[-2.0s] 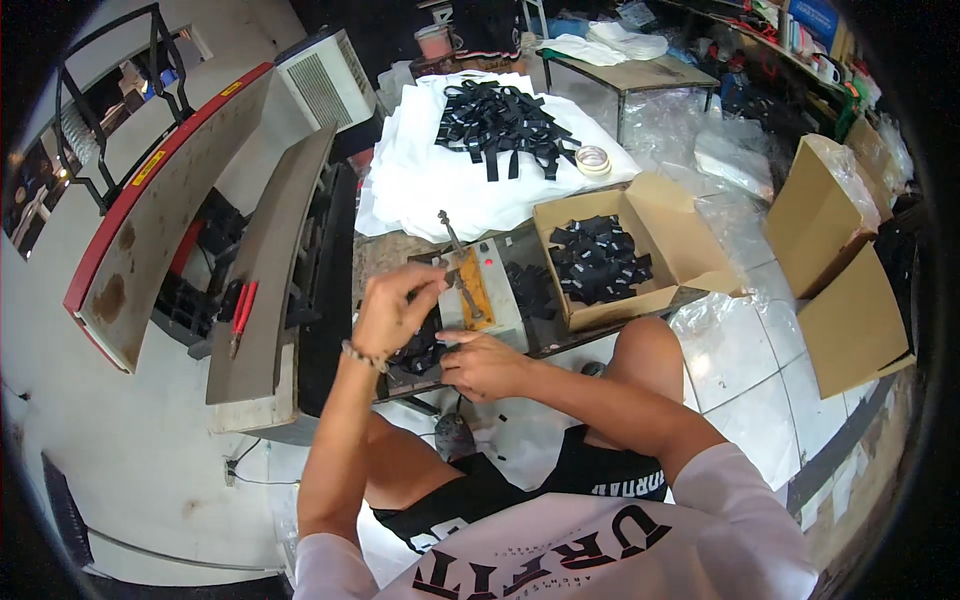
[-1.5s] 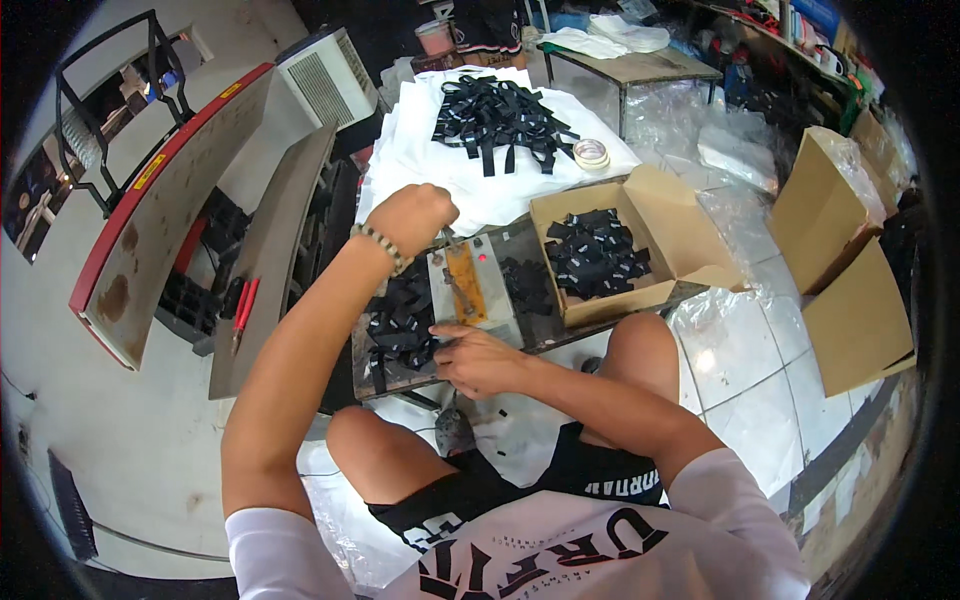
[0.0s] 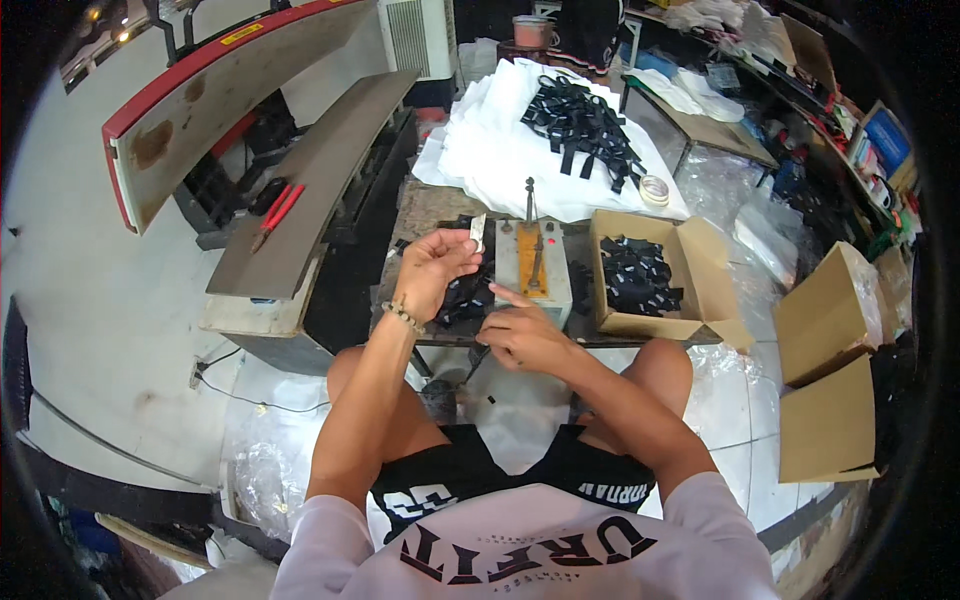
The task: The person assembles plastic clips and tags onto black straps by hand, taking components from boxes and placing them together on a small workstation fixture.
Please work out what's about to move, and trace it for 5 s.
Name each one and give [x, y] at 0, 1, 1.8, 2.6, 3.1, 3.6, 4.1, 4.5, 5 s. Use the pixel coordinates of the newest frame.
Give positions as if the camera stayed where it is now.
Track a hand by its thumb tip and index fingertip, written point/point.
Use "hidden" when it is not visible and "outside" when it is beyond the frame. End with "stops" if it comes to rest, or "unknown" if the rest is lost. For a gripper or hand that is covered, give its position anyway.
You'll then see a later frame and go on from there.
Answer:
black printed strap: [480, 352] [477, 373] [510, 335] [518, 335] [477, 278] [515, 199] [537, 215] [539, 223] [540, 227]
small flat grey blade: [477, 232] hidden [294, 244] stops
left hand: [471, 244]/[472, 238] [282, 244]/[281, 242] [489, 338]/[495, 327] [499, 338]/[504, 319] [467, 287]/[472, 263] [505, 203]/[507, 187] [527, 215]/[528, 205] [528, 221]/[530, 212] [527, 226]/[530, 218]
right hand: [498, 343]/[489, 343] [500, 376]/[487, 368] [537, 330]/[530, 321] [540, 337]/[535, 325] [503, 286]/[501, 273] [533, 203]/[530, 195] [551, 215]/[548, 211] [551, 223]/[548, 215] [552, 227]/[548, 218]

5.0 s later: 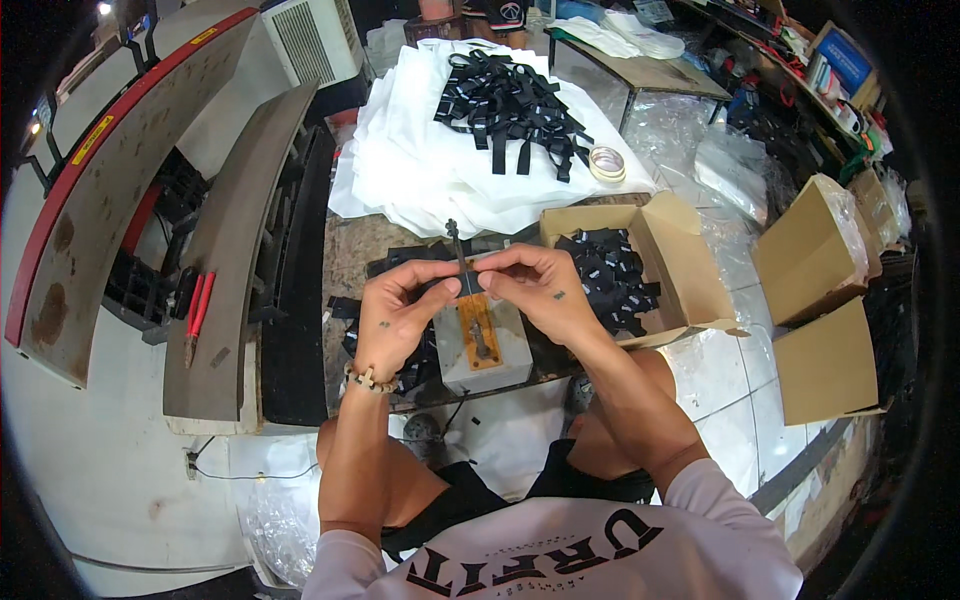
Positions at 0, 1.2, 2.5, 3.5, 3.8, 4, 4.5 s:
right hand: [485, 279]/[477, 267] [511, 266]/[504, 254] [489, 290]/[479, 266] [491, 277]/[480, 269] stops

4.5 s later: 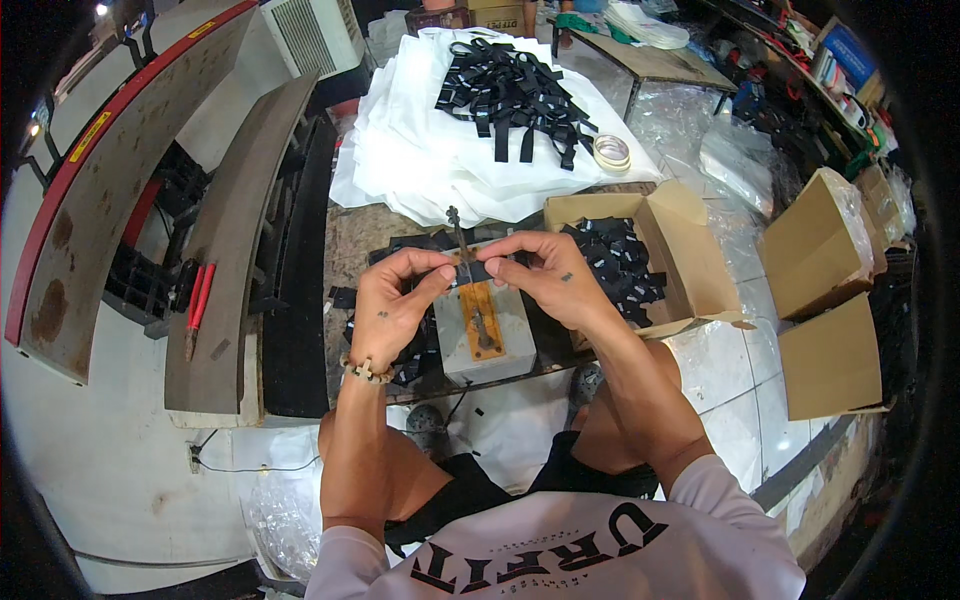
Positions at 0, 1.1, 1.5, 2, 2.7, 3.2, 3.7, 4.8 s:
black printed strap: [470, 271] [473, 273] [473, 268] [472, 270] [471, 270] [444, 270] [476, 281] [466, 271]
left hand: [450, 271]/[450, 266] [444, 279]/[442, 260] [447, 272]/[447, 258] [445, 273]/[447, 262] [446, 273]/[449, 267] [430, 270]/[432, 258] [460, 286]/[461, 269] [448, 270]/[449, 262]
right hand: [492, 266]/[481, 259] [509, 265]/[499, 240] [501, 259]/[494, 250] [499, 261]/[490, 253] [497, 263]/[490, 254] [577, 244]/[576, 230] [490, 282]/[481, 247] [488, 267]/[479, 258]

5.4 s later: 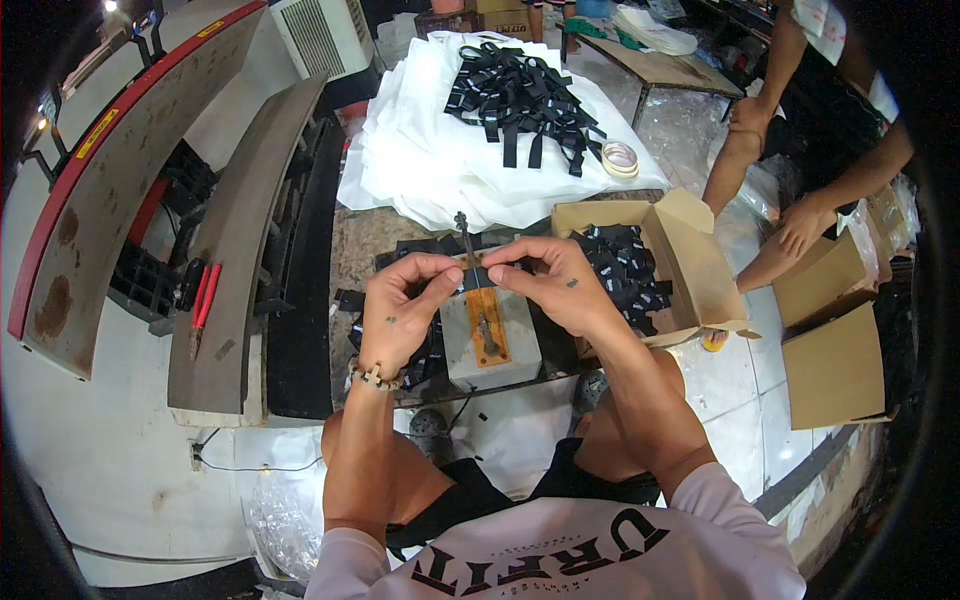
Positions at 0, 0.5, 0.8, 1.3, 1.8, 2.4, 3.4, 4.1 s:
black printed strap: [474, 277] [454, 280] [444, 276] [473, 278] [475, 274] [477, 277] [480, 279] [360, 286]
left hand: [454, 276]/[457, 267] [444, 274]/[445, 269] [431, 274]/[434, 266] [443, 282]/[439, 261] [455, 274]/[452, 262] [460, 274]/[460, 266] [462, 278]/[463, 271] [353, 282]/[356, 276]
right hand: [496, 273]/[486, 265] [542, 260]/[534, 246] [598, 271]/[603, 262] [508, 272]/[502, 243] [497, 269]/[491, 258] [499, 270]/[494, 262] [499, 272]/[495, 265] [603, 278]/[600, 268]

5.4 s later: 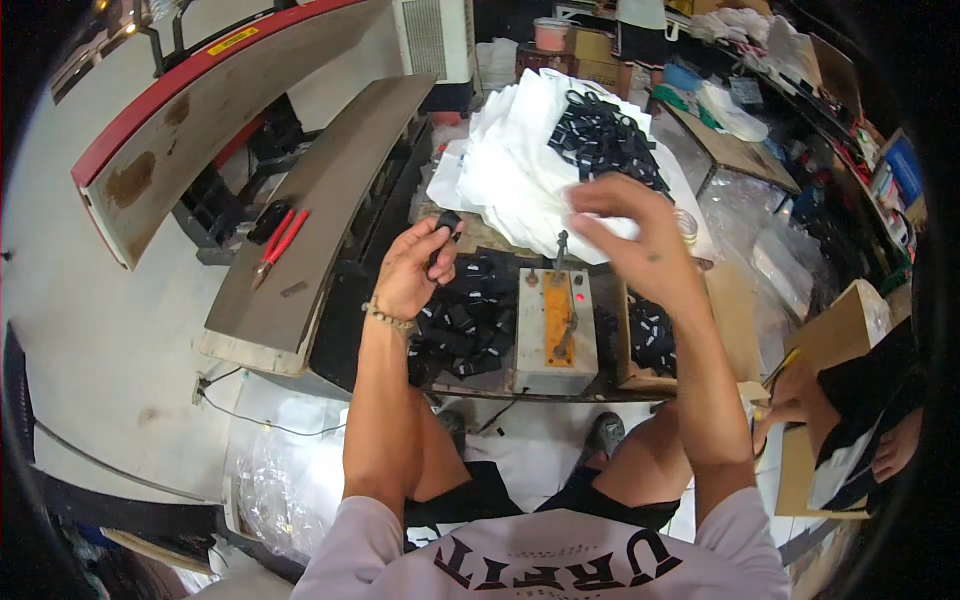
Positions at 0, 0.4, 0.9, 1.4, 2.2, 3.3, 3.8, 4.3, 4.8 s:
long black printed strap: [446, 228] [397, 230] [437, 229] [473, 231] [486, 234] [457, 334] [524, 267] [558, 264] [563, 276]
left hand: [442, 231]/[460, 227] [373, 238]/[388, 237] [428, 227]/[435, 211] [451, 237]/[456, 230] [447, 233]/[454, 223] [416, 260]/[416, 206] [517, 282]/[524, 216] [548, 265]/[545, 254] [551, 277]/[551, 264]
right hand: [578, 221]/[575, 199] [440, 228]/[426, 202] [452, 231]/[455, 215] [482, 215]/[482, 212] [543, 220]/[520, 198] [581, 441]/[572, 431] [541, 271]/[538, 239] [576, 266]/[576, 257] [581, 277]/[575, 268]

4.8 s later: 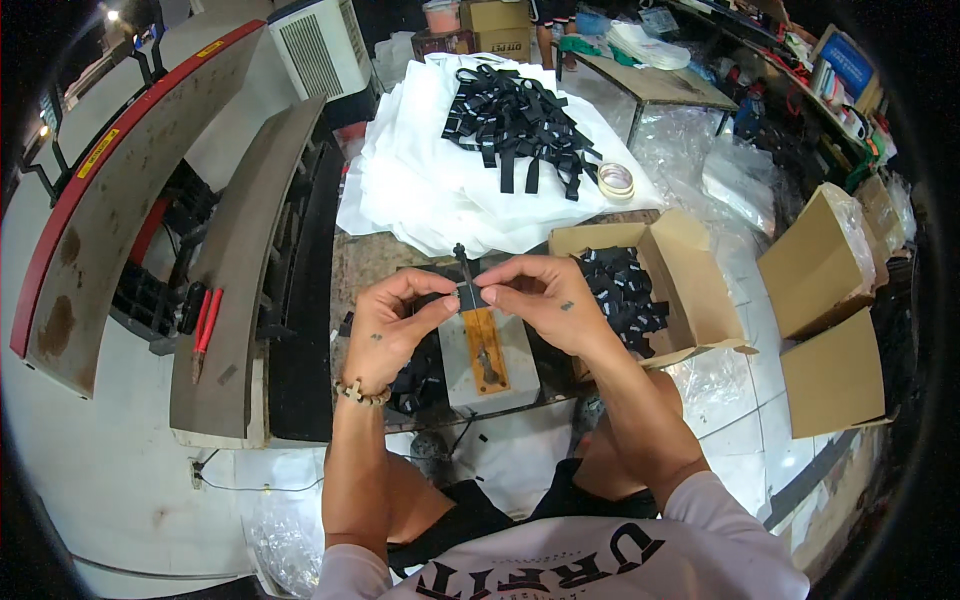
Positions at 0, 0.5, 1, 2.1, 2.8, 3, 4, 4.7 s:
long black printed strap: [468, 297] [472, 304] [472, 306] [428, 306] [470, 306] stops
left hand: [454, 303]/[451, 288] [457, 307]/[457, 296] [458, 309]/[458, 296] [414, 310]/[416, 293] [449, 318]/[445, 293] [452, 312]/[449, 296] [455, 309]/[455, 299] [458, 310]/[460, 300]
right hand: [489, 292]/[481, 283] [491, 298]/[481, 289] [490, 301]/[481, 290] [536, 265]/[535, 256] [492, 308]/[484, 282] [491, 305]/[487, 283] [494, 300]/[488, 291] [497, 301]/[487, 294]

